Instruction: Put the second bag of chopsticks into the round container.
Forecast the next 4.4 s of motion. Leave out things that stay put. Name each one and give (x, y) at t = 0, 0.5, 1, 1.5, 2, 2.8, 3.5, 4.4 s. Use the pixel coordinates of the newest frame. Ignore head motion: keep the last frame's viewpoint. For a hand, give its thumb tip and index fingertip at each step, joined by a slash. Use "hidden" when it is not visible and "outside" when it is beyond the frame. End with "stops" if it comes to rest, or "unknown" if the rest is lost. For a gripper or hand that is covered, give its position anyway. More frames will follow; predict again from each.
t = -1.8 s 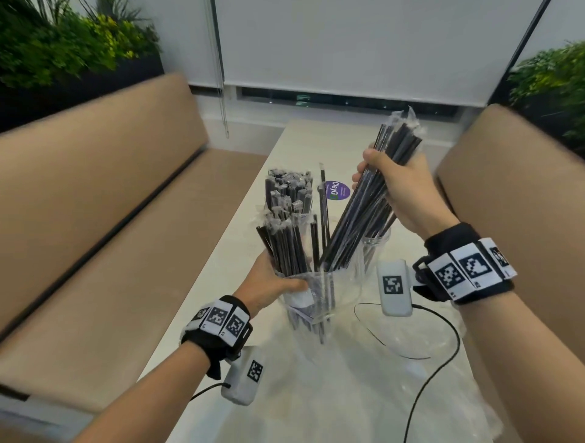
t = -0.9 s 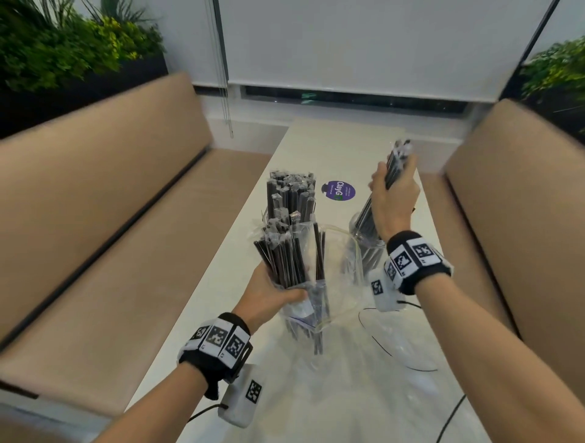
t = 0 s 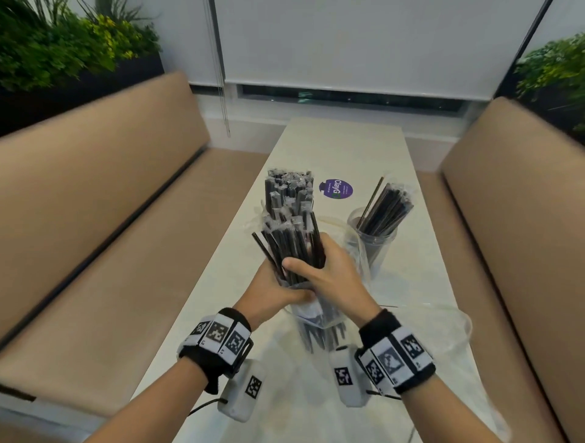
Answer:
bunch of wrapped black chopsticks: (304, 256) (342, 227) (342, 228) (367, 180) (427, 120) (388, 202) (374, 217) hidden
small bunch of wrapped black chopsticks: hidden (287, 260) (290, 259) (286, 265) (286, 273) (284, 274) (285, 274) (322, 264)
clear plastic zip bag: (320, 301) (324, 294) (320, 295) (314, 292) (313, 291) (311, 292) (311, 293) (308, 282)
left hand: (308, 295)/(307, 254) (316, 292)/(304, 243) (312, 286)/(300, 248) (303, 288)/(292, 246) (305, 292)/(291, 248) (298, 296)/(286, 253) (298, 296)/(286, 257) (310, 304)/(304, 241)
right hand: (285, 260)/(296, 242) (325, 206)/(322, 201) (324, 199)/(324, 201) (357, 145)/(350, 152) (427, 81)/(428, 86) (400, 168)/(451, 126) (375, 170)/(368, 160) (300, 231)/(304, 238)

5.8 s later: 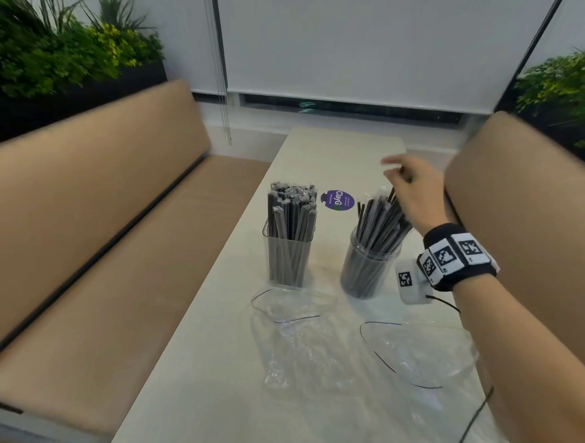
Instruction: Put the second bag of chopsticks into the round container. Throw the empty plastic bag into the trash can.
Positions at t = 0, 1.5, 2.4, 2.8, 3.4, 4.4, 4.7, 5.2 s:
clear plastic zip bag: (297, 343) (297, 343) (297, 343) (288, 344) (274, 346) (319, 366) (339, 365) (303, 393)
clear plastic zip bag: (425, 382) (425, 382) (512, 318) (431, 317) (283, 365) (334, 421) (354, 405) outside

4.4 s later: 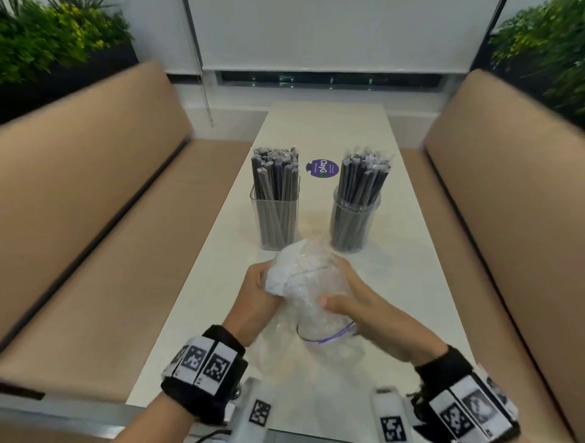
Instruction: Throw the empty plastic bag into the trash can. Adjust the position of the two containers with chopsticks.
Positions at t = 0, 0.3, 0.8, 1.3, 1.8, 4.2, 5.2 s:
clear plastic zip bag: (306, 288) (328, 296) (294, 314) (125, 316) hidden hidden hidden
clear plastic zip bag: (313, 301) (326, 296) (296, 309) (178, 308) hidden hidden hidden
square clear container of chopsticks: (276, 203) (276, 203) (276, 203) (276, 203) (276, 203) (276, 203) (297, 156)
round clear container: (353, 221) (353, 221) (353, 221) (353, 221) (353, 221) (353, 221) (338, 180)
left hand: (306, 279)/(301, 292) (309, 306)/(299, 267) (297, 279)/(293, 269) (99, 331)/(111, 331) unknown
right hand: (316, 298)/(314, 251) (335, 298)/(335, 287) (299, 312)/(308, 268) (158, 300)/(171, 291) unknown

